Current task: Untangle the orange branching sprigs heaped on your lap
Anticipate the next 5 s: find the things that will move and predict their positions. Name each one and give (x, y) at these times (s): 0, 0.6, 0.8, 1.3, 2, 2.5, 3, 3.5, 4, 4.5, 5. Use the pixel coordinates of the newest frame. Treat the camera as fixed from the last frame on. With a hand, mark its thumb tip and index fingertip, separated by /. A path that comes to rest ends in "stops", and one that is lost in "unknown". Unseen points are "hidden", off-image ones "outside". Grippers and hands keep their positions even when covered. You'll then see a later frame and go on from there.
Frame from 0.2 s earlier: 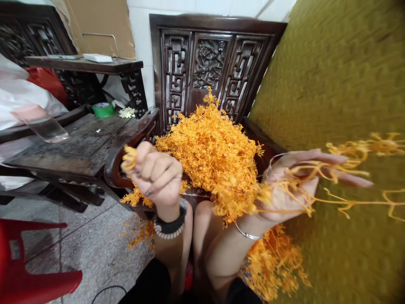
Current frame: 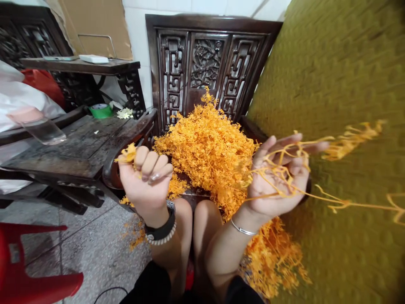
orange branching sprig: (297, 173) (283, 173) (278, 174) (266, 178) (203, 154) (190, 174) (188, 207) (230, 151) (225, 152) (221, 159) (239, 154)
small bunch of orange sprig bits: (128, 155) (200, 161) (211, 170) (220, 178) hidden hidden hidden hidden hidden hidden hidden
left hand: (127, 144)/(137, 169) (208, 149)/(205, 157) (210, 142)/(209, 168) (237, 194)/(220, 185) (167, 136)/(176, 148) (181, 139)/(190, 156) (171, 143)/(183, 170) (163, 135)/(173, 139) (240, 182)/(214, 171) (223, 168)/(214, 170) (241, 178)/(239, 183)
right hand: (293, 164)/(310, 183) (286, 154)/(280, 136) (292, 151)/(269, 129) (262, 153)/(249, 142) (253, 149)/(246, 140) (250, 152)/(242, 140) (206, 178)/(216, 198) (242, 147)/(238, 142) (222, 155)/(220, 158) (223, 159)/(221, 167) (249, 154)/(250, 170)

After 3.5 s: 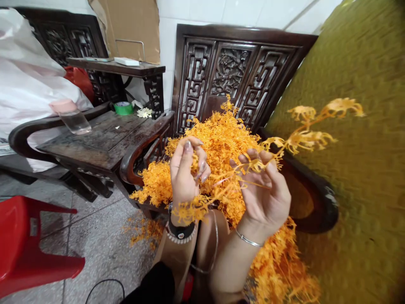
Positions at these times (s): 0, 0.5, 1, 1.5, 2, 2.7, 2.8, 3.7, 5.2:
orange branching sprig: (253, 165) (250, 166) (246, 173) (262, 169) (323, 203) (243, 170) (246, 171) (266, 201) (256, 211)
small bunch of orange sprig bits: hidden hidden hidden hidden (227, 166) hidden hidden (223, 166) (216, 184)
left hand: (188, 141)/(198, 146) (265, 200)/(236, 183) (248, 183)/(235, 182) (262, 195)/(259, 200) (223, 156)/(218, 174) (252, 183)/(248, 182) (261, 186)/(248, 187) (233, 161)/(237, 172) (243, 173)/(240, 190)
right hand: (268, 163)/(264, 157) (246, 168)/(243, 170) (248, 173)/(244, 181) (274, 171)/(274, 188) (351, 200)/(321, 213) (248, 166)/(253, 196) (257, 166)/(257, 192) (295, 178)/(294, 202) (289, 191)/(278, 213)

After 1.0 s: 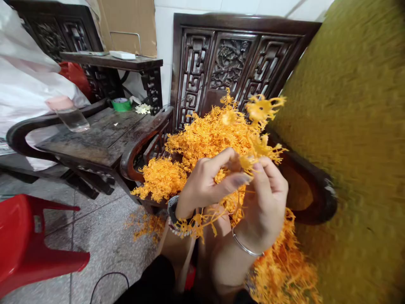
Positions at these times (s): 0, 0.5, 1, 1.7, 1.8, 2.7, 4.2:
orange branching sprig: (247, 165) (263, 162) (324, 192) (244, 163) (247, 163) (267, 193) (257, 202)
small bunch of orange sprig bits: hidden hidden (227, 158) hidden hidden (224, 159) (216, 176)
left hand: (249, 174)/(236, 175) (263, 187)/(259, 192) (224, 149)/(219, 167) (253, 174)/(248, 174) (262, 178)/(249, 180) (234, 153)/(238, 164) (244, 164)/(241, 182)
right hand: (249, 165)/(245, 173) (275, 162)/(275, 179) (353, 189)/(321, 203) (249, 158)/(254, 188) (258, 157)/(257, 184) (296, 168)/(296, 192) (290, 181)/(279, 203)

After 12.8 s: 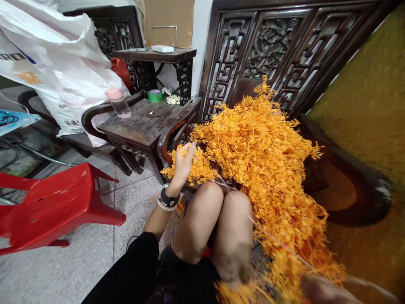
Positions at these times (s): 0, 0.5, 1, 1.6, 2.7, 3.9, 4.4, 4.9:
orange branching sprig: hidden hidden (279, 279) (250, 232) (244, 217) (240, 226) (241, 217) (232, 286)
small orange sprig tip: hidden hidden hidden hidden hidden hidden (245, 212) outside
left hand: (193, 143)/(193, 155) (190, 151)/(191, 148) (209, 170)/(216, 165) (239, 205)/(246, 216) (239, 210)/(244, 214) (233, 224)/(238, 228) (236, 225)/(236, 238) (229, 240)/(220, 265)

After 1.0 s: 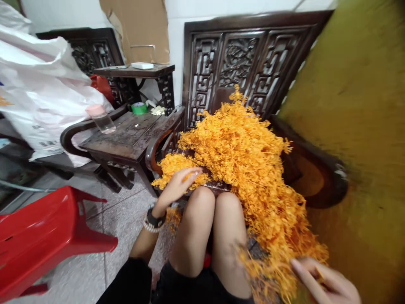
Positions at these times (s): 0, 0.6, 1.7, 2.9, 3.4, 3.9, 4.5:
orange branching sprig: (272, 269) (242, 228) (235, 215) (232, 224) (233, 215) (231, 285) (211, 256)
small orange sprig tip: hidden hidden hidden hidden (235, 210) (374, 247) (183, 158)
left hand: (198, 175)/(204, 169) (229, 204)/(236, 214) (229, 209)/(234, 212) (226, 224)/(232, 226) (229, 224)/(231, 237) (223, 240)/(218, 267) (190, 222)/(193, 246)
right hand: (281, 250)/(305, 277) (286, 202)/(279, 219) (283, 213)/(298, 205) (247, 216)/(242, 213) (233, 212)/(237, 227) (377, 231)/(357, 254) (182, 158)/(181, 160)

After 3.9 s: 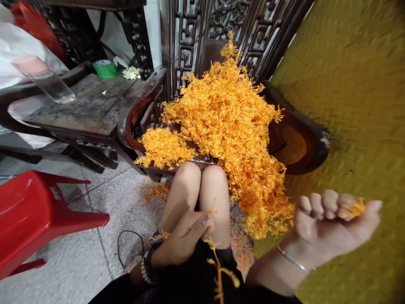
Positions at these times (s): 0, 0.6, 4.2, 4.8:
orange branching sprig: (214, 253) (196, 228) hidden hidden
small orange sprig tip: (354, 208) (166, 131) hidden hidden
left hand: (208, 213)/(202, 237) (175, 199)/(178, 220) (245, 155)/(247, 133) (251, 131)/(247, 125)
right hand: (362, 194)/(335, 215) (164, 131)/(165, 133) unknown

